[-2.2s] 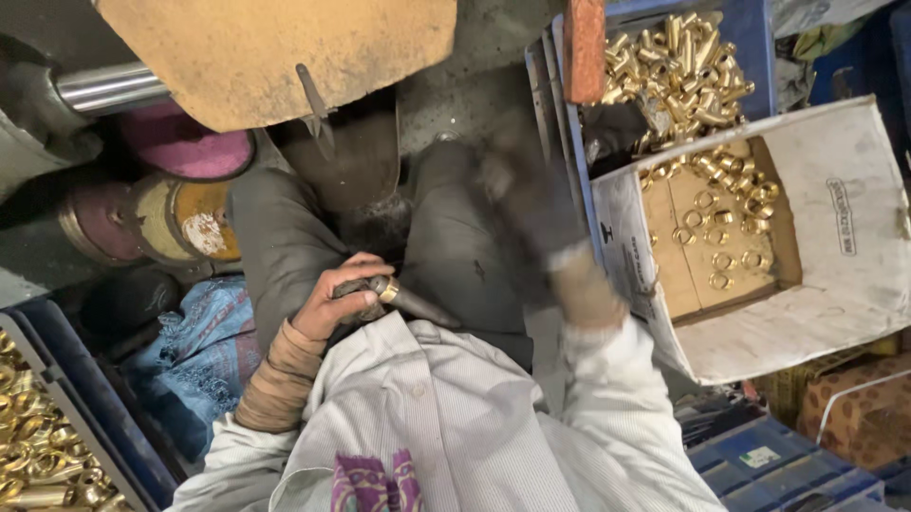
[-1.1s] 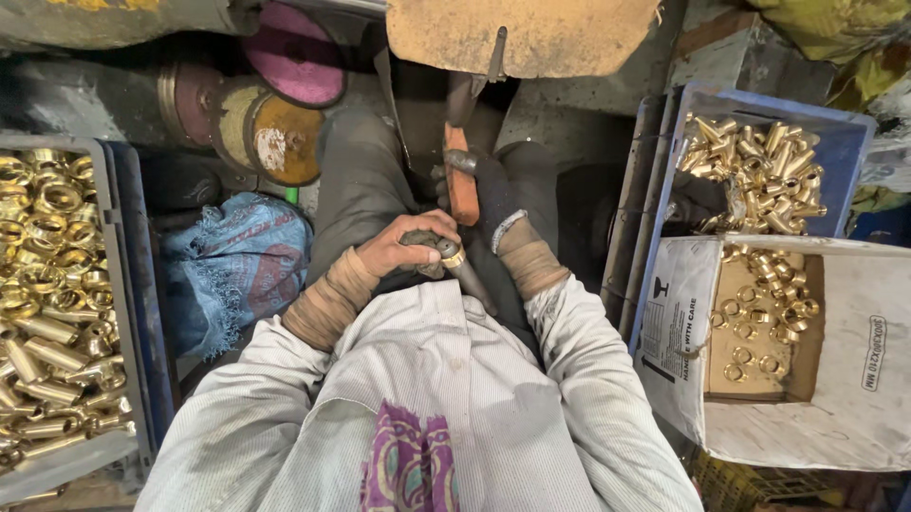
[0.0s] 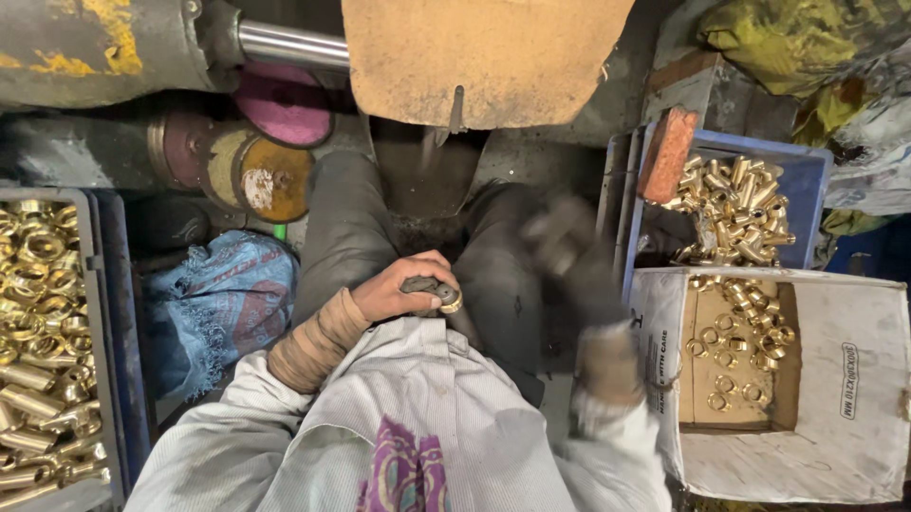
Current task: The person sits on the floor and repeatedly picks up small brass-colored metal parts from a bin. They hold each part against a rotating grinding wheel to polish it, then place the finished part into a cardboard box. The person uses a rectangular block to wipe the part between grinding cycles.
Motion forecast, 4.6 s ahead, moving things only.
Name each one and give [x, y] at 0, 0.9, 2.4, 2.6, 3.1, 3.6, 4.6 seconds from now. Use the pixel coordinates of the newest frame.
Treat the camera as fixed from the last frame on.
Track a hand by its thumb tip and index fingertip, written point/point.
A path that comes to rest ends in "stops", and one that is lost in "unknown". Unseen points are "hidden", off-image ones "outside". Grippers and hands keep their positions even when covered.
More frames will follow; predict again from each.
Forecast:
steel holding rod: [461, 320] [445, 225] [440, 190] stops
brass ring: [451, 302] [425, 216] [428, 187] stops
small dark rag pad: [423, 286] [404, 202] [399, 175] [399, 175] [401, 174] [402, 175] hidden
left hand: [436, 307]/[452, 293] [405, 192]/[409, 192] [407, 164]/[406, 172] stops
right hand: [556, 250]/[556, 216] [441, 243]/[437, 201] [444, 192]/[444, 184] [444, 191]/[444, 184] [443, 192]/[444, 183] [444, 191]/[447, 189] [445, 193]/[449, 190]

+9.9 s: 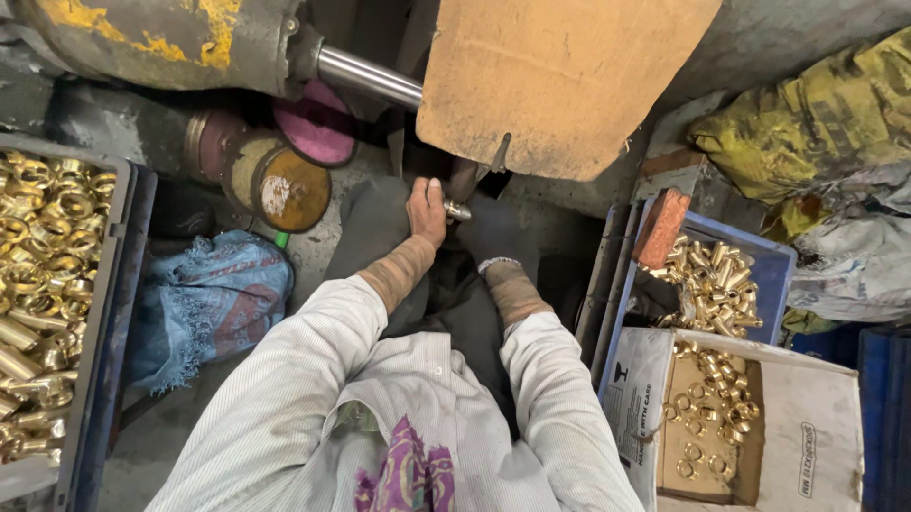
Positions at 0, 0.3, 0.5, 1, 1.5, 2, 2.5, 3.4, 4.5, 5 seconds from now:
steel holding rod: [465, 215] [462, 218] [458, 261] [452, 330] [458, 335] [461, 334] [466, 332] [476, 340] [165, 260] [150, 267]
brass ring: [454, 209] [453, 213] [450, 242] [465, 285] [472, 293] [477, 292] [481, 290] [486, 311] hidden hidden
left hand: [434, 182]/[434, 191] [435, 184]/[434, 192] [447, 201]/[443, 210] [500, 242]/[474, 255] [513, 251]/[484, 264] [516, 253]/[484, 266] [521, 249]/[491, 263] [521, 265]/[489, 270] [284, 359]/[289, 360] [277, 354]/[283, 351]
right hand: [463, 215]/[467, 209] [462, 222]/[463, 213] [440, 279]/[453, 256] [439, 339]/[423, 304] [445, 341]/[429, 306] [446, 342]/[430, 307] [459, 346]/[436, 309] [475, 367]/[446, 345] [150, 281]/[152, 271] [140, 291]/[137, 268]

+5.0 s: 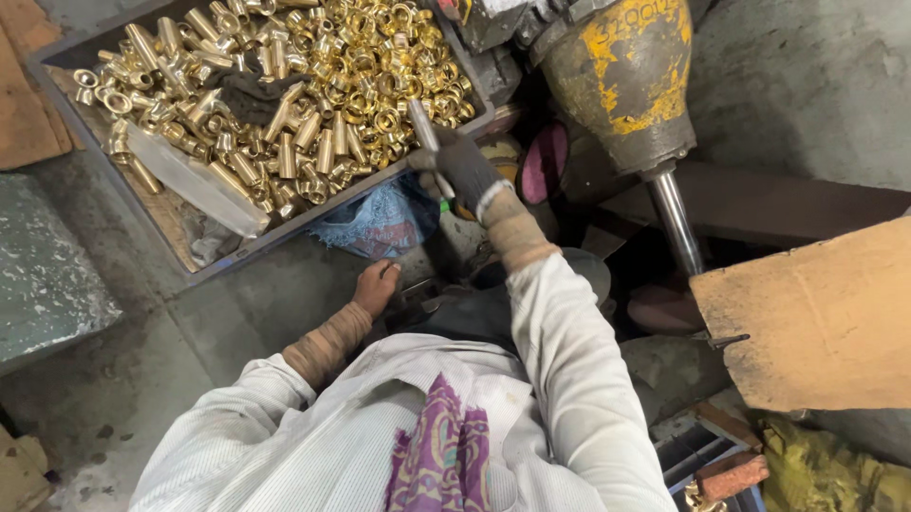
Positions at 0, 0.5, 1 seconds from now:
steel holding rod: [431, 148] [589, 335] [634, 430]
small dark rag pad: [386, 270] [456, 266] [619, 399]
left hand: [398, 266]/[396, 266] [463, 242]/[465, 253] [602, 408]/[635, 389]
right hand: [416, 158]/[418, 139] [577, 336]/[564, 305] [623, 419]/[631, 386]

